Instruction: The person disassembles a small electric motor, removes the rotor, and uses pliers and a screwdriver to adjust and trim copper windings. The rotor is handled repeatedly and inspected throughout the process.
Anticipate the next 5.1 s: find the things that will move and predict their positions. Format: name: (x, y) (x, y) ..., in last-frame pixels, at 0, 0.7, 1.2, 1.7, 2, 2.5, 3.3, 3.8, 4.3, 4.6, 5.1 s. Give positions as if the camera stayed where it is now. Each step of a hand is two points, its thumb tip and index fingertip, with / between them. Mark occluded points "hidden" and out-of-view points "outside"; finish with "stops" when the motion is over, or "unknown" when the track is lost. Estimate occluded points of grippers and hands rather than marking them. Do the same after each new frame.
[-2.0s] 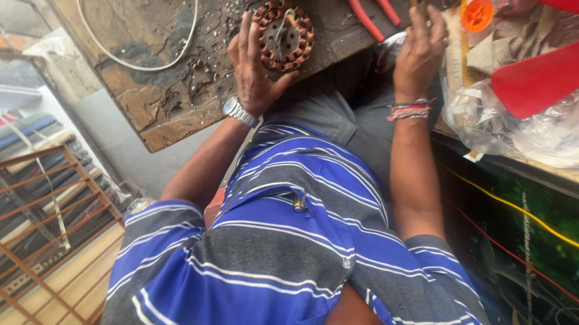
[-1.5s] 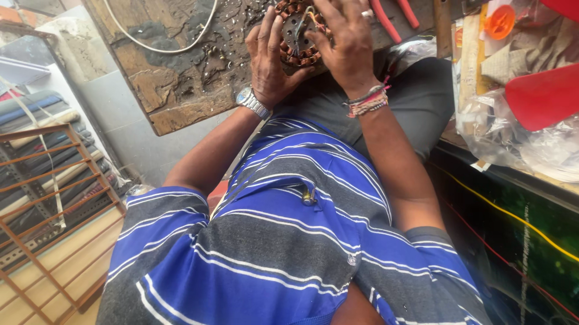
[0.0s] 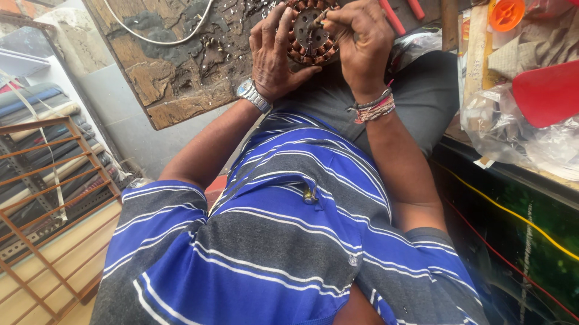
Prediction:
red-handled pliers: (403, 10) (403, 10) (403, 10) (403, 10) (403, 10) (403, 10) (373, 21) (376, 30) (372, 65) (349, 70) (338, 67)
left hand: (316, 69)/(285, 8) (318, 72)/(290, 8) (317, 67)/(290, 8) (317, 68)/(288, 9) (319, 68)/(289, 9) (315, 68)/(290, 9) (308, 67)/(279, 5) (298, 66)/(274, 6) (312, 69)/(278, 7) (313, 69)/(284, 4) (312, 70)/(288, 5)
right hand: (324, 21)/(329, 14) outside (316, 44)/(323, 41) (324, 47)/(320, 37) (324, 46)/(315, 40) (314, 47)/(311, 47) (369, 32)/(384, 22) (382, 58)/(376, 54) (359, 93)/(360, 87) (349, 101)/(352, 89) (341, 97)/(352, 92)

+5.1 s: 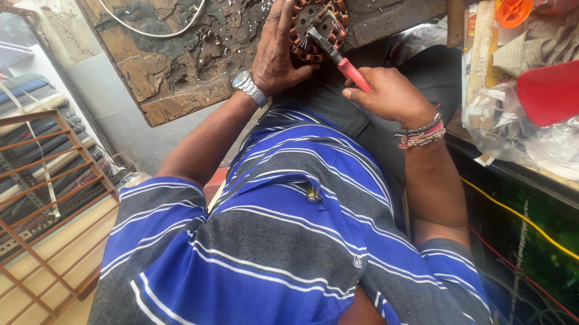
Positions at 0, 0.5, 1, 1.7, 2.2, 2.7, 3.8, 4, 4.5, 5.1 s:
red-handled pliers: (344, 64) (342, 64) (339, 73) (347, 70) (333, 68) (330, 72) (331, 77) (331, 75) (334, 81) (333, 73)
right hand: (344, 93)/(354, 89) (342, 93)/(360, 87) (350, 88)/(345, 97) (354, 102)/(361, 92) (335, 95)/(341, 89) (336, 99)/(345, 96) (340, 91)/(336, 95) (342, 86)/(335, 95) (338, 109)/(346, 90) (339, 89)/(335, 93)

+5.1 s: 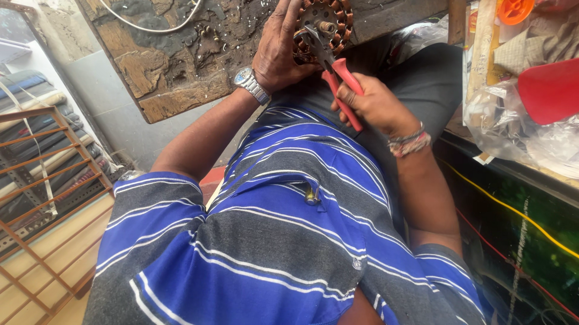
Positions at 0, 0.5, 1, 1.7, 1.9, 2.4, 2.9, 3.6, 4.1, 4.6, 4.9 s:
round motor core with copper windings: (323, 28) (321, 28) (322, 29) (323, 29) (323, 29) (322, 28) (319, 22) (320, 23) (320, 24) (312, 18) (318, 25)
red-handled pliers: (335, 71) (326, 73) (333, 74) (337, 72) (336, 73) (326, 80) (335, 65) (418, 49) (406, 15) (418, 22) (418, 22)
left hand: (320, 69)/outside (319, 69)/outside (322, 71)/outside (318, 70)/outside (320, 69)/outside (320, 69)/outside (322, 64)/outside (321, 61)/outside (323, 61)/outside (307, 49)/(286, 2) (303, 29)/(295, 23)
right hand: (340, 88)/(336, 92) (329, 100)/(340, 93) (333, 104)/(339, 96) (335, 99)/(344, 93) (332, 97)/(336, 94) (327, 112)/(335, 96) (336, 92)/(338, 65) (408, 88)/(405, 57) (391, 32)/(409, 8) (352, 69)/(353, 61) (358, 66)/(357, 63)

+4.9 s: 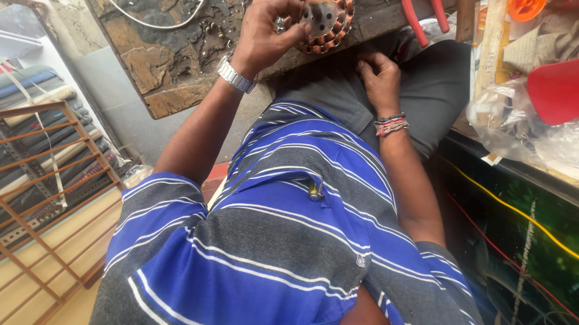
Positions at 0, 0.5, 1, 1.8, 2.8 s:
left hand: (306, 24)/(298, 17) (280, 77)/(292, 70) (285, 44)/(284, 38) (292, 48)/(291, 45) outside

